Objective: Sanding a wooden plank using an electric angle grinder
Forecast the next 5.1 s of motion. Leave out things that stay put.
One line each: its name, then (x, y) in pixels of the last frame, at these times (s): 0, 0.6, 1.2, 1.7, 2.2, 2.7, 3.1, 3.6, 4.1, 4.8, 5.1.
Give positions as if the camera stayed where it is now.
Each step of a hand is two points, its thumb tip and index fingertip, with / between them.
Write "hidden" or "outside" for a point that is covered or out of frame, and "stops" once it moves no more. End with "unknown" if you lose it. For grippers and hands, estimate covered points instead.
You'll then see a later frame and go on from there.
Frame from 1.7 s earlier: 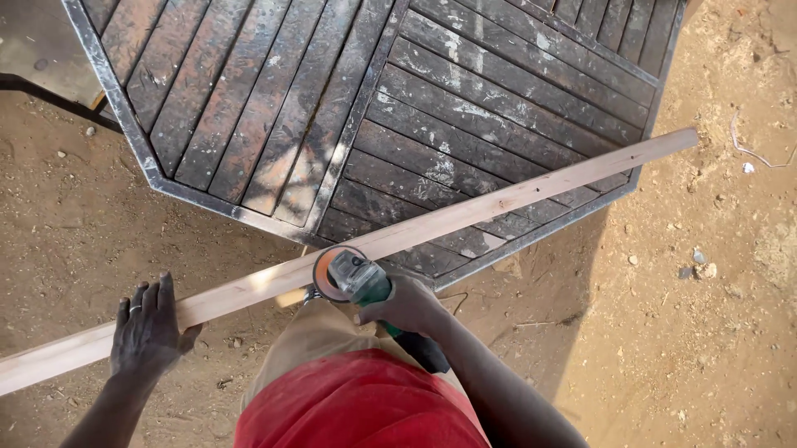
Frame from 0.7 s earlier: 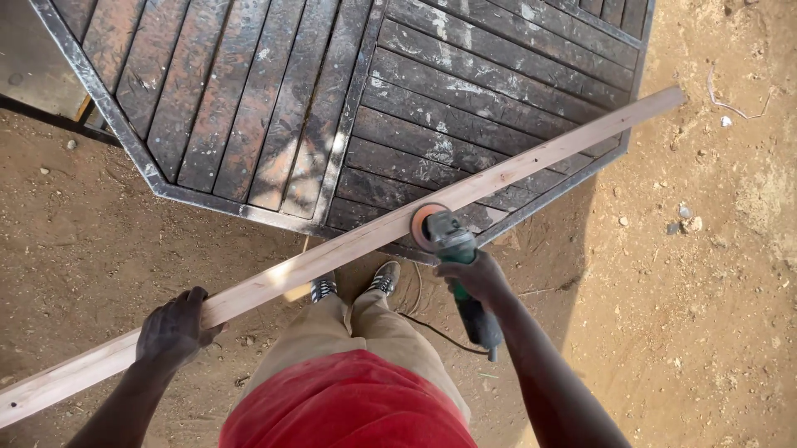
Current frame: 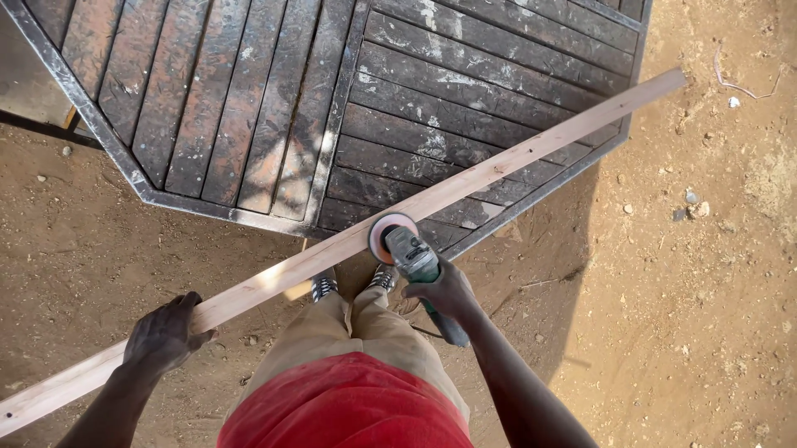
long wooden plank: (364, 236) (364, 227) (359, 226) (364, 219) (397, 203) (395, 210) (379, 224) (378, 224) (386, 214) (371, 215) (418, 193)
green electric angle grinder: (421, 271) (453, 252) (465, 247) (475, 266) (510, 211) (567, 170) (679, 119) (744, 90) (649, 131) (486, 255) (553, 283)
left hand: (216, 336)/(198, 308) (209, 331)/(194, 285) (207, 328)/(194, 282) (214, 322)/(200, 274) (317, 272)/(292, 242) (313, 278)/(290, 244) (296, 293)/(277, 246) (298, 286)/(278, 256) (300, 285)/(279, 250) (319, 265)/(295, 231) (380, 236)/(360, 197)
right hand: (405, 295)/(415, 270) (432, 267)/(442, 259) (442, 257)/(451, 250) (452, 273)/(463, 267) (503, 231)/(508, 212) (562, 184)/(564, 172) (655, 125)/(662, 124) (726, 81)/(729, 85) (627, 133)/(632, 131) (467, 267)/(475, 260) (530, 283)/(540, 281)

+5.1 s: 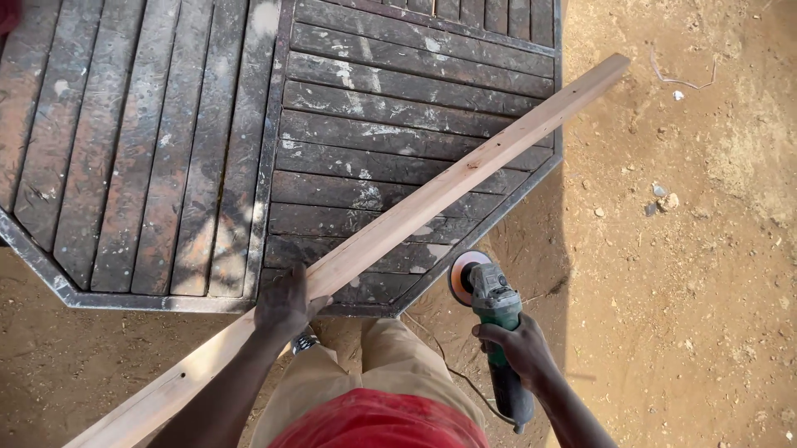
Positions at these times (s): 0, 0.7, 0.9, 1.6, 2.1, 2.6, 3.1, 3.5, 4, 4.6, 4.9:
long wooden plank: (361, 250) (473, 165) (495, 150) (430, 194) (406, 209) (390, 220) (367, 234) (365, 238) (346, 241) (352, 229) (350, 232)
green electric angle grinder: (499, 330) (564, 238) (566, 188) (488, 216) (320, 353) (307, 377) (302, 358) (188, 438) (241, 444) (360, 264) (251, 309)
left hand: (329, 299)/(300, 264) (322, 265)/(298, 244) (170, 326)/(142, 342) (142, 360)/(161, 366) (158, 349)/(168, 367) (161, 350)/(173, 368) (129, 338)/(158, 364) (117, 324)/(161, 358) (62, 397)/(96, 374) (142, 425)/(157, 395) (128, 420)/(159, 392)
right hand: (476, 333)/(487, 328) (544, 237)/(546, 236) (552, 185)/(557, 181) (473, 220)/(477, 215) (296, 378)/(314, 357) (284, 403)/(301, 389) (277, 388)/(295, 368) outside/(195, 415) outside/(258, 439) (340, 280)/(355, 275) (234, 333)/(258, 323)

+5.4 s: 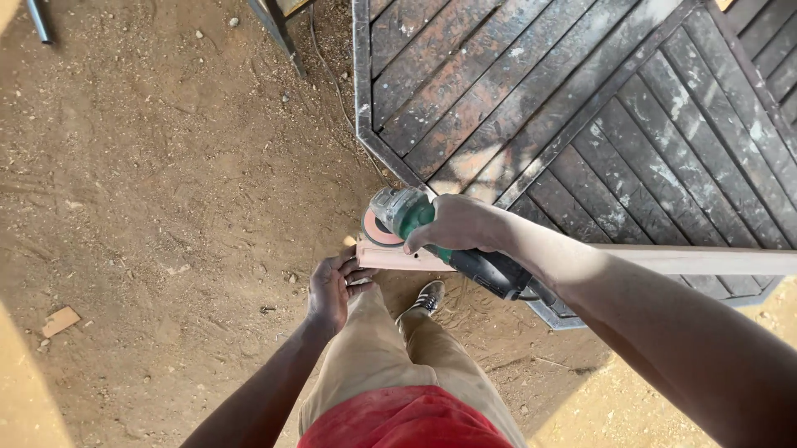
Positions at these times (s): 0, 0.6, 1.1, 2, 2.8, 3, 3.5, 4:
long wooden plank: (654, 260) (687, 276) (665, 285) (733, 291) (625, 280) (578, 273) (578, 290) (582, 288)
green electric angle grinder: (436, 233) (614, 311) (607, 332) (765, 332) outside outside (692, 323) (449, 309)
left hand: (341, 257)/(360, 248) (427, 238)/(397, 263) (399, 257)/(392, 251) (410, 260)/(399, 260) (312, 260)/(324, 267) (259, 251)/(269, 258) (268, 254)/(255, 272) (272, 252)/(258, 266)
right hand: (402, 248)/(431, 229) (581, 306)/(595, 300) (590, 350)/(604, 315) (740, 333)/(753, 332) outside (775, 323)/(786, 328) (664, 322)/(672, 323) (439, 336)/(456, 295)

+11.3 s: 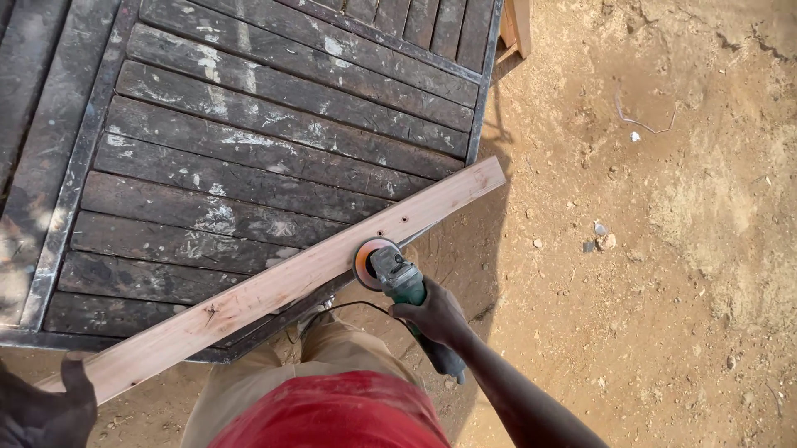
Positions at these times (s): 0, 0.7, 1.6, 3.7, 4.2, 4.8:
long wooden plank: (162, 346) (175, 340) (181, 334) hidden (79, 396) (53, 399)
green electric angle grinder: (406, 294) (464, 266) (494, 230) (511, 194) (276, 276) (44, 385)
left hand: (73, 356)/outside (249, 331)/(247, 288) (251, 328)/(247, 287) unknown
right hand: (392, 311)/(406, 294) (444, 268)/(457, 263) (481, 223)/(483, 226) (479, 198)/(495, 198) (254, 303)/(271, 290) (17, 428)/(82, 371)

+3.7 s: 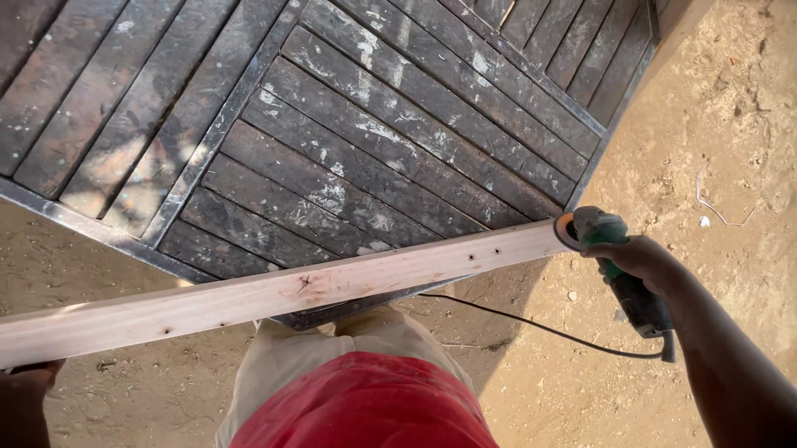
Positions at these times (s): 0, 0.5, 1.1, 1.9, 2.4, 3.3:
long wooden plank: hidden (160, 314) (145, 312) (216, 302) (221, 304) (299, 275)
green electric angle grinder: (616, 261) (387, 273) (171, 308) (565, 259) (689, 277) (499, 260)
right hand: (582, 254)/(596, 259) (360, 292)/(375, 283) (146, 341)/(200, 304) (541, 264)/(557, 265) (658, 262)/(674, 274) (469, 268)/(481, 267)

